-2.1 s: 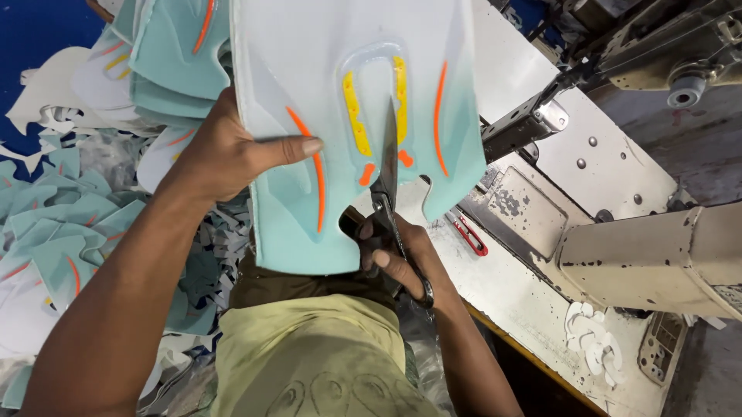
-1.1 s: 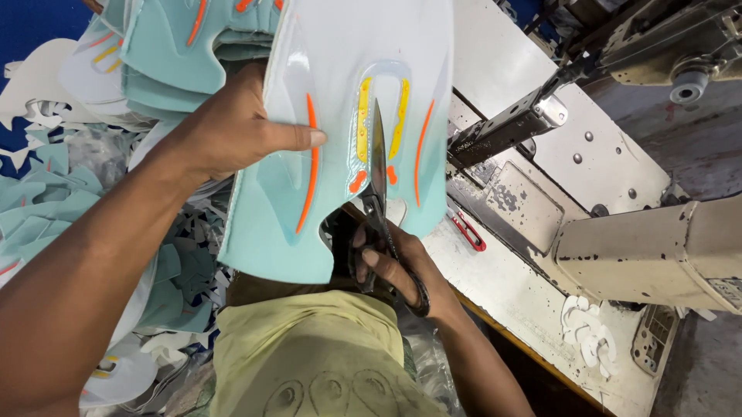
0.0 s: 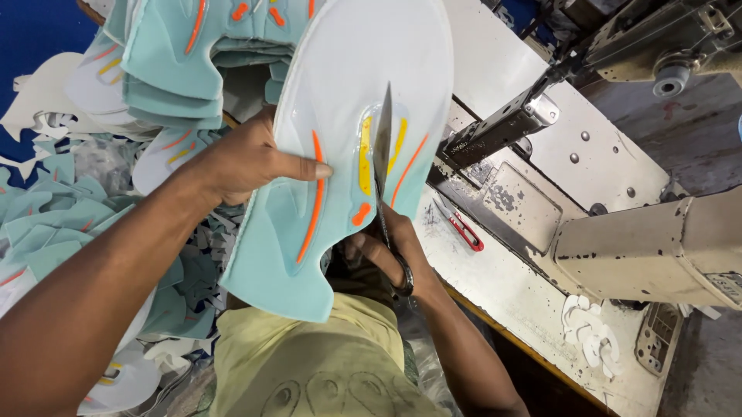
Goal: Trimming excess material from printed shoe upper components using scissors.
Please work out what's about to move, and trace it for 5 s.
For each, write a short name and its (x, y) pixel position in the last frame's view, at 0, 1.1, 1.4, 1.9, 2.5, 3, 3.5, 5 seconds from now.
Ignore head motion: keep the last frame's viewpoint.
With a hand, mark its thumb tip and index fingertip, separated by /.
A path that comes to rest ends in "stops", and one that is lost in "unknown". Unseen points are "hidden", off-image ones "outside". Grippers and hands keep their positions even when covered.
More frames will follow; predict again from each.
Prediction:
large black-handled scissors: (381, 195) (383, 172) (383, 141) (360, 131) (366, 131) (358, 164) (363, 167) (376, 145)
teal and white shoe upper: (348, 151) (351, 161) (356, 174) (354, 171) (372, 172) (362, 148) (358, 156) (337, 133)
left hand: (322, 173)/(337, 138) (337, 171)/(338, 134) (324, 152)/(325, 108) (290, 152)/(286, 107) (298, 173)/(282, 130) (260, 187)/(261, 143) (304, 193)/(302, 159) (312, 160)/(297, 125)
right hand: (358, 236)/(352, 225) (363, 237)/(361, 201) (374, 216)/(366, 215) (361, 222)/(358, 202) (327, 227)/(322, 238) (361, 251)/(358, 246) (376, 238)/(363, 226) (376, 228)/(373, 209)

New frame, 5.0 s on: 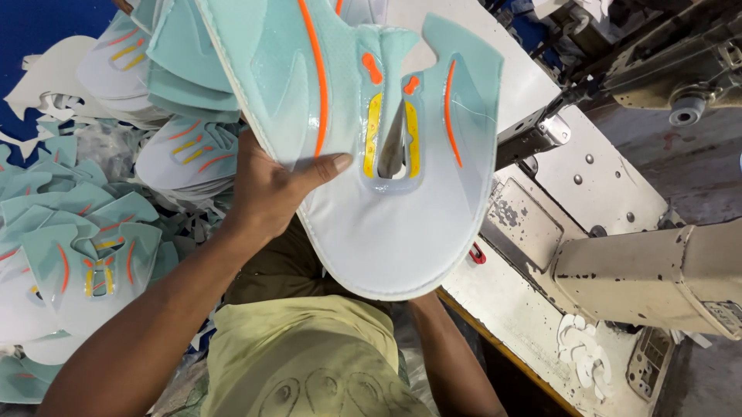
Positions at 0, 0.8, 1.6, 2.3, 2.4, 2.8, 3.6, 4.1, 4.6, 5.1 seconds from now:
large black-handled scissors: (391, 153) (394, 153) (397, 158) (386, 156) (386, 156) (383, 170) (387, 176) (365, 190) (379, 225) (387, 245)
teal and white shoe upper: (371, 139) (373, 146) (366, 156) (360, 159) (357, 162) (358, 173) (346, 202) (332, 194) (41, 245) (41, 245)
teal and white shoe upper: (191, 41) (191, 41) (191, 41) (191, 41) (191, 41) (191, 41) (191, 41) (191, 41) (191, 41) (294, 7)
left hand: (345, 163)/(333, 127) (357, 167)/(343, 129) (363, 193)/(350, 144) (358, 202)/(348, 156) (356, 204)/(346, 156) (342, 208)/(338, 158) (323, 177)/(326, 133) (300, 173)/(301, 116) unknown
right hand: (383, 235)/(381, 215) (403, 217)/(392, 196) (435, 219)/(412, 198) (433, 219)/(411, 200) (433, 220)/(411, 201) (429, 225)/(411, 205) (424, 235)/(408, 213) (382, 262)/(390, 232) (363, 257)/(369, 246) (366, 285)/(372, 262)

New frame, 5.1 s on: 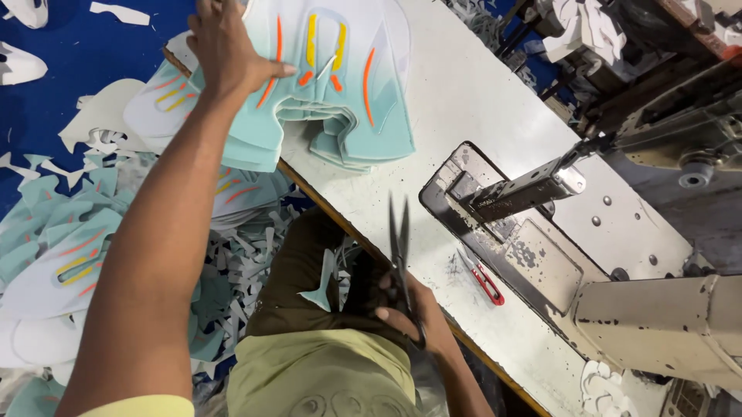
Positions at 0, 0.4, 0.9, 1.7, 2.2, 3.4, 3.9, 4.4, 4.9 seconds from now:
large black-handled scissors: (400, 272) (398, 240) (417, 229) (425, 214) (420, 238) (412, 259) (405, 259) (408, 258) (416, 242)
teal and white shoe upper: (319, 64) (423, 161) (424, 157) (403, 159) (409, 173) (410, 203) (399, 200) (406, 210) (415, 217)
left hand: (288, 67)/(242, 6) (334, 181)/(337, 145) (360, 192)/(360, 167) (366, 221)/(366, 202) (360, 220)/(361, 197) (348, 215)/(358, 170) (358, 203)/(353, 173) (360, 213)/(365, 189) (367, 225)/(372, 195)
right hand: (379, 312)/(385, 288) (375, 285)/(376, 256) (388, 299)/(390, 263) (413, 271)/(398, 263) (398, 276)/(402, 253) (400, 306)/(393, 290) (388, 302)/(385, 293) (390, 300)/(391, 295) (394, 284)/(392, 273)

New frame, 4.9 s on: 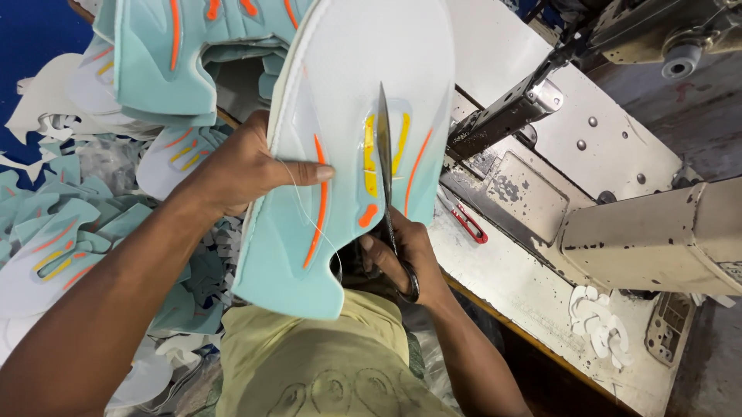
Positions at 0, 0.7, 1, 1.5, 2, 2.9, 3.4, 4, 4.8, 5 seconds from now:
large black-handled scissors: (387, 195) (387, 172) (374, 171) (379, 150) (385, 166) (387, 139) (382, 152) (372, 175) (378, 158) (384, 144)
teal and white shoe upper: (354, 156) (351, 180) (347, 171) (366, 186) (365, 190) (384, 183) (383, 188) (378, 172) (380, 151) (383, 136)
left hand: (327, 180)/(331, 147) (345, 167)/(348, 126) (332, 159)/(331, 121) (333, 166)/(325, 109) (338, 170)/(331, 123) (331, 178)/(320, 142) (334, 197)/(319, 165) (296, 198)/(299, 160) (328, 189)/(323, 145) (338, 191)/(331, 159)
right hand: (366, 241)/(365, 230) (365, 247)/(366, 230) (364, 235)/(360, 202) (367, 252)/(367, 221) (373, 247)/(375, 207) (363, 244)/(361, 210) (359, 248)/(355, 220) (368, 264)/(373, 224) (373, 260)/(376, 227) (389, 236)/(379, 218)

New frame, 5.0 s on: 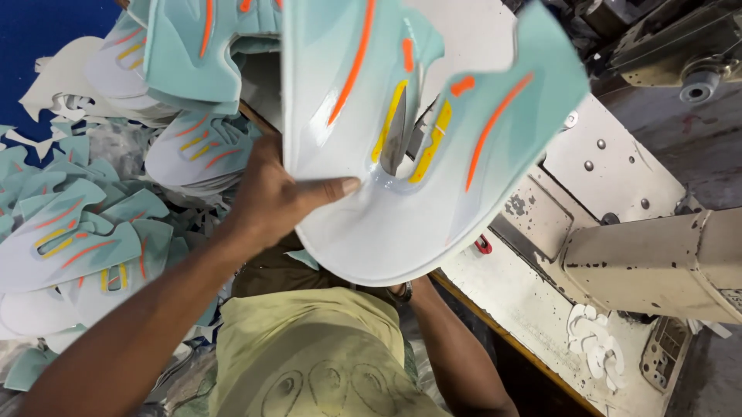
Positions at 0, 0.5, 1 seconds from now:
teal and white shoe upper: (400, 139) (381, 130) (374, 133)
left hand: (352, 190)/(347, 159) (353, 167)/(340, 130) (352, 154)/(336, 111)
right hand: (393, 239)/(384, 222) (392, 233)/(384, 214) (406, 231)/(397, 216)

